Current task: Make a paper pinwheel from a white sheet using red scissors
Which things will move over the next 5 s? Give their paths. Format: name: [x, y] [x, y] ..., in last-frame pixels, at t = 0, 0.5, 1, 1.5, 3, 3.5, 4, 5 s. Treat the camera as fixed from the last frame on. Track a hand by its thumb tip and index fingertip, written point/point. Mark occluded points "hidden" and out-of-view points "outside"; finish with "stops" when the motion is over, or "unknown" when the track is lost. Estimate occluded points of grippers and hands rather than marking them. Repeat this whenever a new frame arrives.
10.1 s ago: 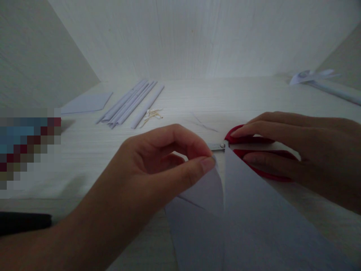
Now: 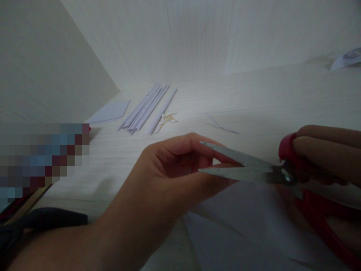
red-handled scissors: [289, 176] [289, 176] [277, 143] [270, 123] [245, 149] stops
left hand: [248, 176]/[246, 175] [243, 175]/[241, 173] [245, 173]/[243, 180] [246, 172]/[239, 182] unknown

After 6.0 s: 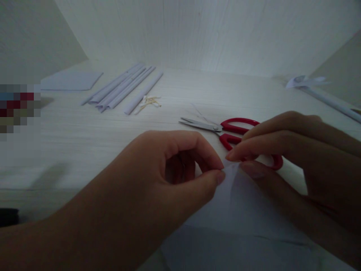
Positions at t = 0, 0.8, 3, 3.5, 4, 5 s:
white paper sheet with diagonal cuts: [231, 230] [243, 215] [235, 208] [237, 203] [236, 233] [236, 241]
left hand: [225, 182]/[226, 189] [225, 178]/[223, 151] [221, 182]/[225, 183] [218, 182]/[225, 187] [224, 180]/[230, 184] [230, 180]/[232, 188]
right hand: [246, 160]/[234, 165] [249, 152]/[246, 164] unknown

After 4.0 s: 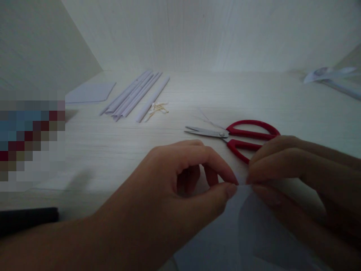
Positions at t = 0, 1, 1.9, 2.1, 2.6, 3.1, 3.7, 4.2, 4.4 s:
white paper sheet with diagonal cuts: [243, 242] [241, 250] [244, 256] [245, 257] [244, 252] hidden [244, 249] stops
left hand: [231, 189]/[237, 194] [236, 189]/[238, 198] [238, 194]/[242, 208] [239, 194]/[242, 206] [241, 196]/[239, 207] [250, 200]/[241, 206] [248, 204]/[239, 208] [242, 204]/[239, 212] [240, 203]/[237, 212]

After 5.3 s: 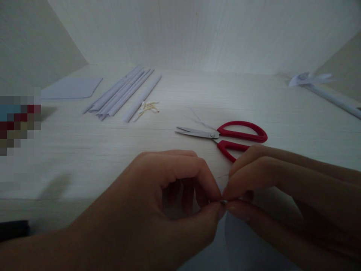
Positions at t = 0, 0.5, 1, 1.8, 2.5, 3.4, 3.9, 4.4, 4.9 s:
white paper sheet with diagonal cuts: [230, 254] [228, 250] [231, 255] [228, 256] [228, 253] [227, 256] [227, 260] [224, 258] [223, 255]
left hand: [225, 209]/[215, 218] [221, 210]/[213, 220] [228, 205]/[234, 220] [228, 196]/[223, 210] [229, 199]/[221, 206] [228, 200]/[221, 215] [231, 202]/[222, 216] [232, 205]/[219, 214] [229, 201]/[226, 213]
right hand: [229, 205]/[231, 216] [227, 205]/[244, 217] [237, 199]/[228, 191] [243, 194]/[236, 199] [236, 189]/[233, 195] [233, 189]/[238, 204] [232, 182]/[233, 201] [230, 190]/[236, 202] [225, 186]/[225, 198]

